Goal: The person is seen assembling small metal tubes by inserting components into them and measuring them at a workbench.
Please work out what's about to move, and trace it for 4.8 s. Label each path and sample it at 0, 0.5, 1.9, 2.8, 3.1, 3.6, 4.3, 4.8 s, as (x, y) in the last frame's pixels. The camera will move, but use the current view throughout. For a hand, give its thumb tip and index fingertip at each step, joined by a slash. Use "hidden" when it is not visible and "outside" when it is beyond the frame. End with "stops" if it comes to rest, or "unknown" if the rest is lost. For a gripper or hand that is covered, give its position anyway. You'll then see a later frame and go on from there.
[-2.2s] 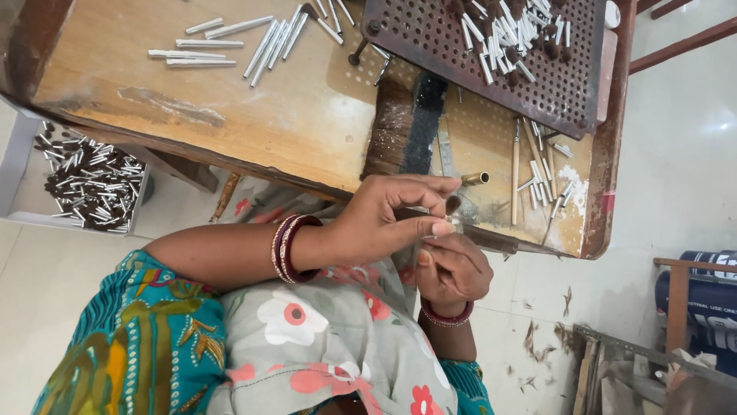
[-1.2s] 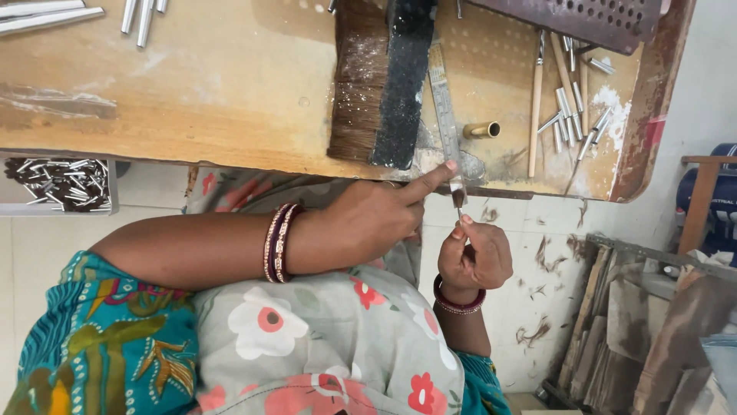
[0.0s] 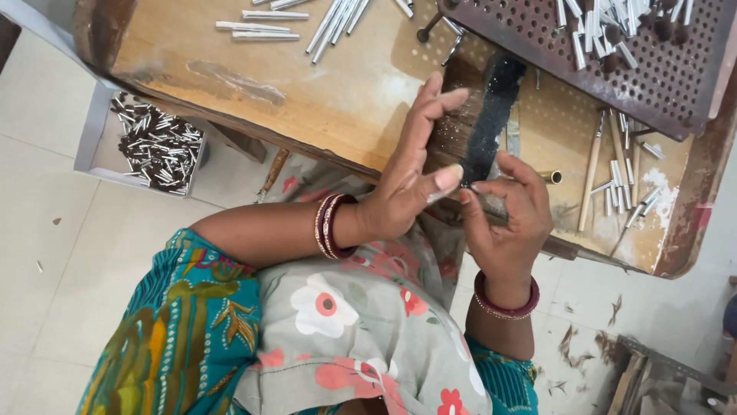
brass tube mould: (550, 178) (550, 178) (550, 178) (550, 178) (550, 178) (550, 178) (568, 183) (569, 187)
tuft of brown bristles: hidden hidden (474, 185) hidden hidden (556, 174) hidden hidden
left hand: (457, 182)/(453, 104) (422, 170)/(432, 146) (465, 180)/(462, 186) (538, 189)/(585, 141) (529, 186)/(581, 152) (438, 216)/(485, 110) (431, 95)/(421, 96) (449, 116)/(430, 125)
right hand: (464, 190)/(477, 183) (440, 168)/(448, 167) (518, 234)/(532, 226) (556, 190)/(553, 190) (549, 184)/(551, 181) (538, 187)/(596, 162) (525, 173)/(545, 173) (524, 177)/(547, 179)

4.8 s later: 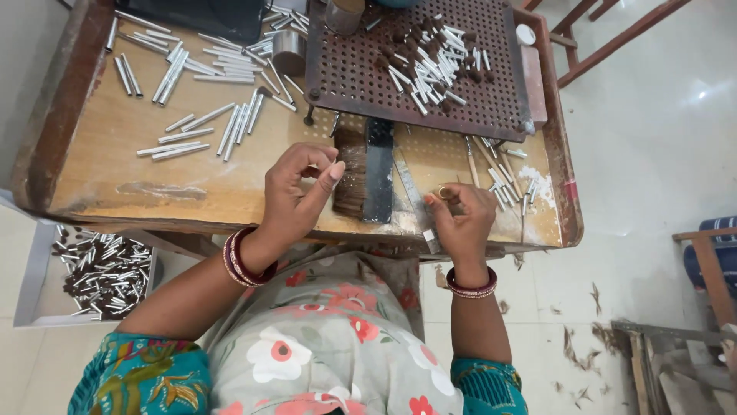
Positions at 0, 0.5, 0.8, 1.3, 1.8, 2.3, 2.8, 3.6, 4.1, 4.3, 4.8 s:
brass tube mould: (444, 194) (442, 196) (440, 198) (433, 204) (428, 195) stops
tuft of brown bristles: hidden hidden hidden hidden (445, 225) (428, 222) (421, 229) hidden hidden hidden hidden
left hand: (339, 169)/(329, 180) (325, 177)/(321, 180) (319, 176)/(317, 180) (321, 184)/(318, 188) (422, 220)/(423, 214) (419, 226)/(414, 226) (404, 223)/(399, 225) (293, 104)/(300, 85) (223, 67)/(223, 68) (220, 69)/(221, 70) (319, 160)/(354, 136)
right hand: (425, 199)/(443, 196) (425, 200)/(443, 198) (421, 201)/(440, 201) (438, 195)/(444, 194) (467, 226)/(458, 225) (432, 242)/(433, 225) (384, 259)/(415, 212) (454, 225)/(457, 222) (447, 224)/(451, 223) (446, 227)/(450, 224) (440, 237)/(441, 231)

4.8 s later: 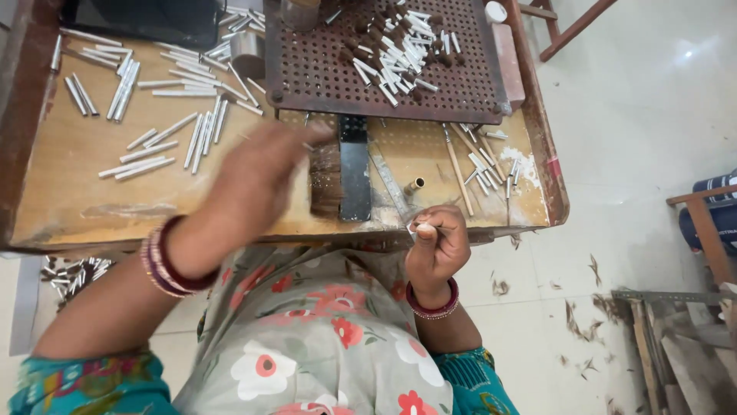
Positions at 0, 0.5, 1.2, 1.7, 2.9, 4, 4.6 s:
tuft of brown bristles: hidden (408, 230) (401, 236) (400, 230) hidden (350, 188) (364, 203)
silver metal ferrule: hidden (386, 228) (384, 233) (372, 229) (333, 181) (335, 184) (375, 237)
wooden stick with metal tip: (458, 173) (458, 173) (458, 173) (458, 173) (447, 155) (394, 211) (435, 171)
left hand: (289, 160)/(323, 132) (373, 235)/(376, 221) (369, 238)/(372, 224) (360, 234)/(361, 223) (337, 193)/(336, 193) (342, 196)/(335, 206) (359, 228)/(362, 222)
right hand: (423, 227)/(425, 221) (423, 231)/(419, 222) (401, 238)/(410, 229) (408, 251)/(419, 222) (453, 172)/(461, 171) (405, 220)/(413, 214) (375, 247)/(381, 232)

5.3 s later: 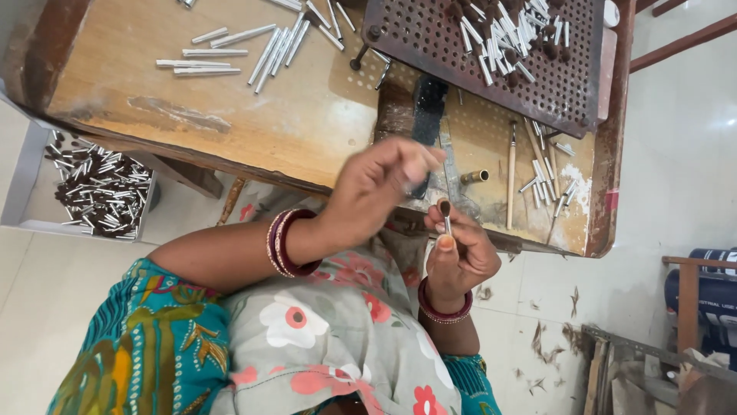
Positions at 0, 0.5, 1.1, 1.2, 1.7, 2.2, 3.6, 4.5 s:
tuft of brown bristles: (444, 207) (435, 197) (417, 173) (417, 171) (420, 172) (424, 189) hidden (496, 231)
silver metal ferrule: (447, 226) (435, 207) (417, 183) (418, 179) (422, 182) (426, 202) (461, 242) (493, 247)
left hand: (400, 150)/(412, 157) (429, 215)/(423, 209) (409, 186)/(403, 180) (408, 183)/(404, 178) (406, 182)/(400, 179) (415, 199)/(416, 186) (459, 218)/(455, 224) (465, 258)/(465, 236)
right hand: (449, 236)/(444, 224) (425, 229)/(433, 211) (409, 195)/(425, 182) (410, 192)/(424, 177) (417, 189)/(429, 181) (424, 213)/(433, 203) (456, 249)/(460, 242) (491, 256)/(501, 254)

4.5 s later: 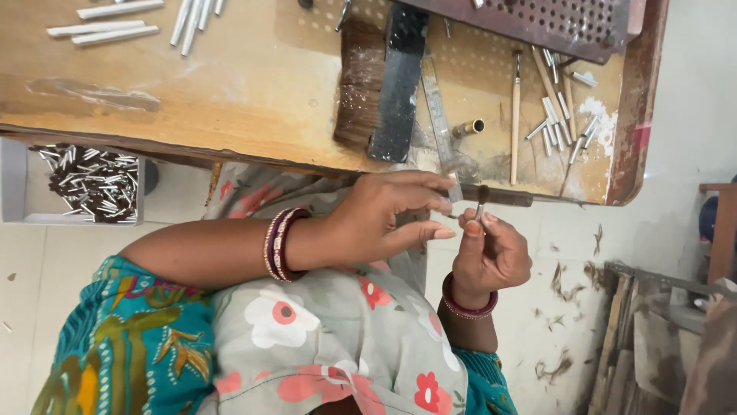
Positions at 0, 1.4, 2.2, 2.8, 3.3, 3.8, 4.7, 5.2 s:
tuft of brown bristles: hidden hidden hidden hidden (430, 118) (435, 163) (454, 187) (468, 167)
left hand: (439, 231)/(441, 204) (374, 161)/(391, 102) (349, 122)/(351, 43) (369, 147)/(369, 117) (373, 139)/(371, 133) (418, 166)/(405, 165) (437, 185)/(424, 190) (463, 147)/(503, 82)
right hand: (476, 223)/(488, 219) (422, 159)/(432, 145) (426, 146)/(439, 113) (390, 127)/(400, 133) (426, 129)/(436, 129) (424, 173)/(437, 157) (472, 187)/(476, 177) (497, 138)/(497, 137)

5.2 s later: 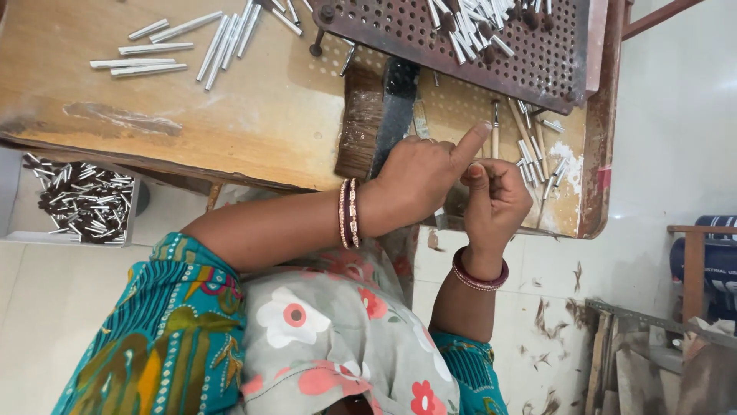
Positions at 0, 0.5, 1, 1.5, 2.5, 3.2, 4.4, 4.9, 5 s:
brass tube mould: (458, 165) (458, 165) (458, 165) (485, 165) (487, 165) (486, 166) (475, 165) (461, 163) (461, 163)
tuft of brown bristles: (452, 191) (463, 174) (473, 159) hidden hidden hidden hidden (483, 171) (485, 186)
left hand: (448, 174)/(480, 119) (457, 186)/(490, 114) (380, 128)/(379, 106) (376, 121)/(357, 132) (370, 127)/(358, 116) (347, 125)/(337, 122) (359, 138)/(346, 131) (397, 164)/(390, 147) (431, 182)/(430, 154)
right hand: (477, 166)/(477, 166) (443, 194)/(490, 146) (461, 171)/(495, 142) (452, 161)/(473, 162) (458, 165)/(473, 160) (448, 161)/(470, 158) (446, 170)/(469, 170) (487, 165)/(487, 168) (509, 192)/(501, 190)

